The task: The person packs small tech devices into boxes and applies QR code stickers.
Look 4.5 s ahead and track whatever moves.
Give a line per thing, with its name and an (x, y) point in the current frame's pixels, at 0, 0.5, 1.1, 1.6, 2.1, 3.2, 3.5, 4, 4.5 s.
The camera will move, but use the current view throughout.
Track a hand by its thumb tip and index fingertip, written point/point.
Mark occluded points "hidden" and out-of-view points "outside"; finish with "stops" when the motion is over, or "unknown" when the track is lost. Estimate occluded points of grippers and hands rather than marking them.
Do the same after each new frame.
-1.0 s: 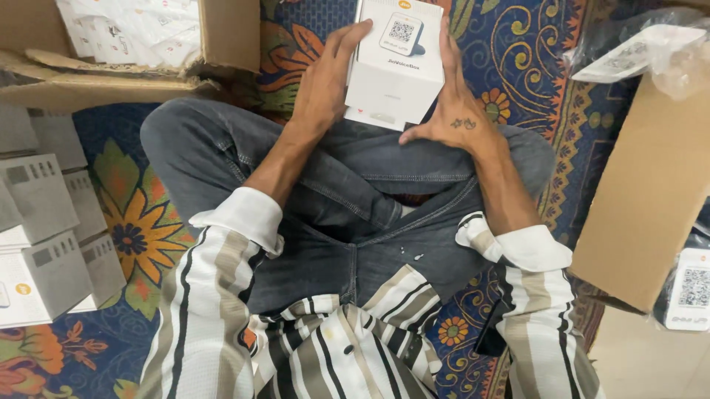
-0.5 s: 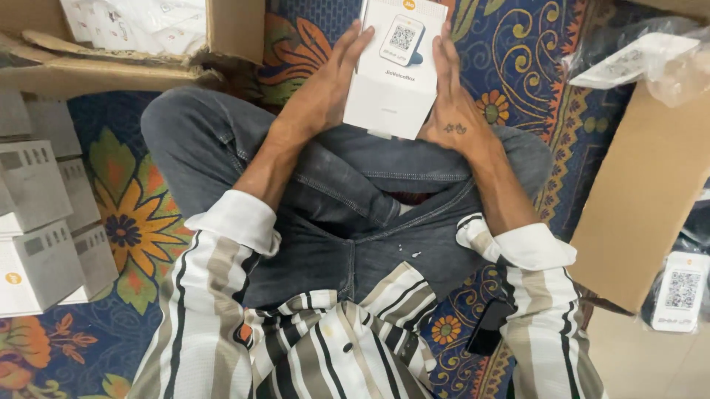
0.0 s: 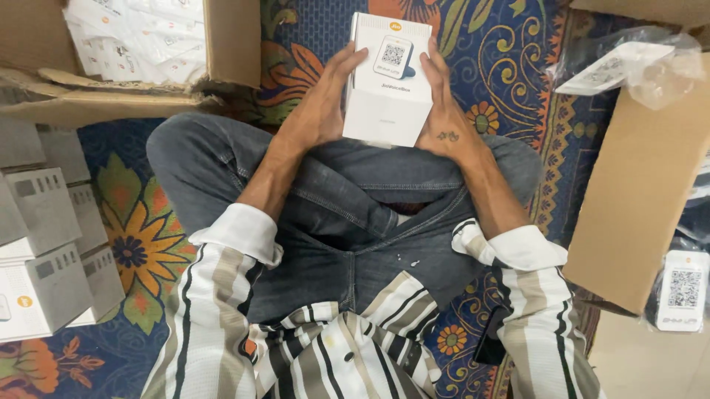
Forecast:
white JioVoiceBox product box: (388, 79) (388, 75) (389, 69) (386, 71) (391, 83) (392, 93) (392, 94) (389, 93) (381, 91)
left hand: (361, 114)/(363, 52) (351, 97)/(362, 37) (346, 151)/(354, 49) (354, 55)/(336, 37) (349, 75)/(346, 42) (353, 110)/(349, 67) (349, 109)/(348, 72) (350, 113)/(344, 56) (346, 102)/(344, 58)
right hand: (395, 135)/(423, 56) (413, 115)/(428, 47) (421, 142)/(424, 48) (424, 87)/(424, 44) (413, 110)/(453, 43) (418, 125)/(433, 57) (419, 125)/(434, 66) (416, 128)/(430, 70) (393, 130)/(422, 81)

